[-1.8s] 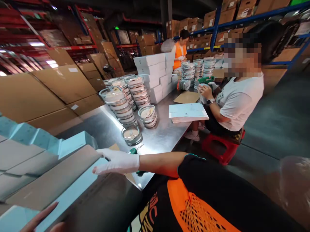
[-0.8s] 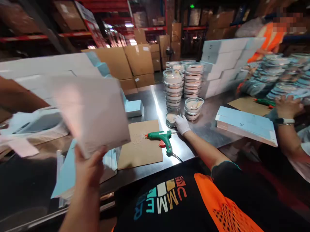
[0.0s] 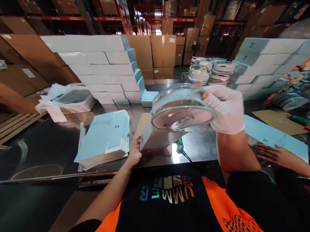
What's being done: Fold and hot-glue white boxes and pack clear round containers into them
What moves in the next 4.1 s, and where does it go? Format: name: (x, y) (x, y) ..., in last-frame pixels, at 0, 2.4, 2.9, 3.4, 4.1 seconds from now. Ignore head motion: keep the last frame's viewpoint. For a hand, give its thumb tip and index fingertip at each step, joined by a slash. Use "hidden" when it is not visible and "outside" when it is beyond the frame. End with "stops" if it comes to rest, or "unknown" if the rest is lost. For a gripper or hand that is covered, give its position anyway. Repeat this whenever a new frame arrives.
white and light-blue box: (157, 137) (151, 138) (149, 137) (150, 138) (147, 138)
green hot glue gun: (180, 146) hidden (174, 124) (174, 125) (174, 127)
left hand: (151, 150)/(142, 136) (149, 133)/(144, 128) (151, 135)/(145, 129) (140, 132)/(139, 127) (146, 139)/(144, 133)

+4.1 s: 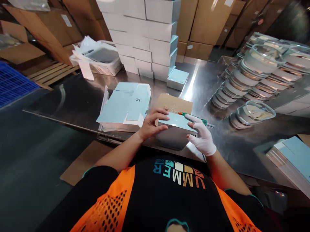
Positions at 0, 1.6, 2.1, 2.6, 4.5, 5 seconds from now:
white and light-blue box: (174, 129) (181, 70) stops
white and light-blue box: (125, 103) (130, 110) (127, 93) (176, 120) (174, 120) (175, 125)
green hot glue gun: (200, 121) (200, 121) (200, 121) (200, 121) hidden (198, 127)
left hand: (169, 127)/(167, 119) (123, 103)/(113, 103) (114, 89)/(106, 92) (167, 114)/(162, 100) (179, 118)/(172, 106) (168, 111)/(163, 101)
right hand: (186, 135)/(187, 125) (187, 69)/(188, 71) unknown

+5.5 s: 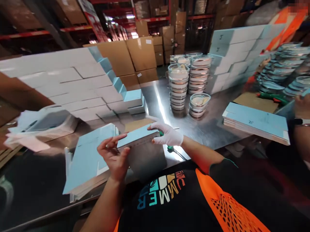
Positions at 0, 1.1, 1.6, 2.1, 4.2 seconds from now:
white and light-blue box: (143, 150) (153, 114) (166, 113) (154, 137) (138, 145)
clear round container: (200, 101) (193, 99) (196, 94) (155, 126) hidden
left hand: (129, 147)/(120, 139) (149, 138)/(152, 131) (154, 136)/(150, 125) (149, 160)/(142, 148) (129, 144)/(127, 138)
right hand: (149, 143)/(146, 129) (193, 104)/(191, 104) (203, 96)/(202, 93) (156, 128)/(154, 108) (161, 125)/(164, 131)

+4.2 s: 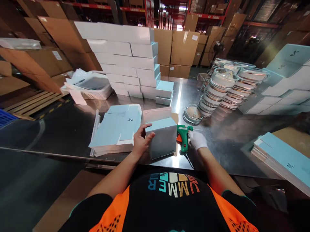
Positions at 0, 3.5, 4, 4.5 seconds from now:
white and light-blue box: (161, 136) (167, 80) stops
white and light-blue box: (117, 125) (156, 132) (162, 128) (164, 137)
green hot glue gun: (184, 135) (204, 120) (187, 120) (184, 136)
left hand: (155, 132)/(151, 125) (147, 120)/(143, 114) (161, 127)/(155, 119) (154, 122)/(152, 118)
right hand: (184, 126)/(185, 133) (193, 133)/(193, 127) (182, 130)/(184, 132) (185, 118)/(181, 121)

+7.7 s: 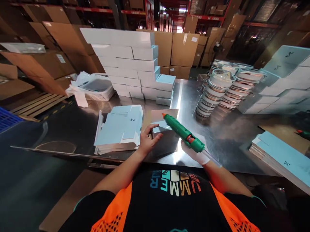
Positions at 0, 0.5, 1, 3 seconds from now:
white and light-blue box: (162, 135) (162, 133) (162, 134) (164, 71)
white and light-blue box: (120, 125) (120, 125) (120, 125) (152, 115)
green hot glue gun: hidden (193, 123) (186, 136) hidden
left hand: (161, 132)/(157, 125) (157, 131)/(153, 125) (153, 130)/(153, 125) unknown

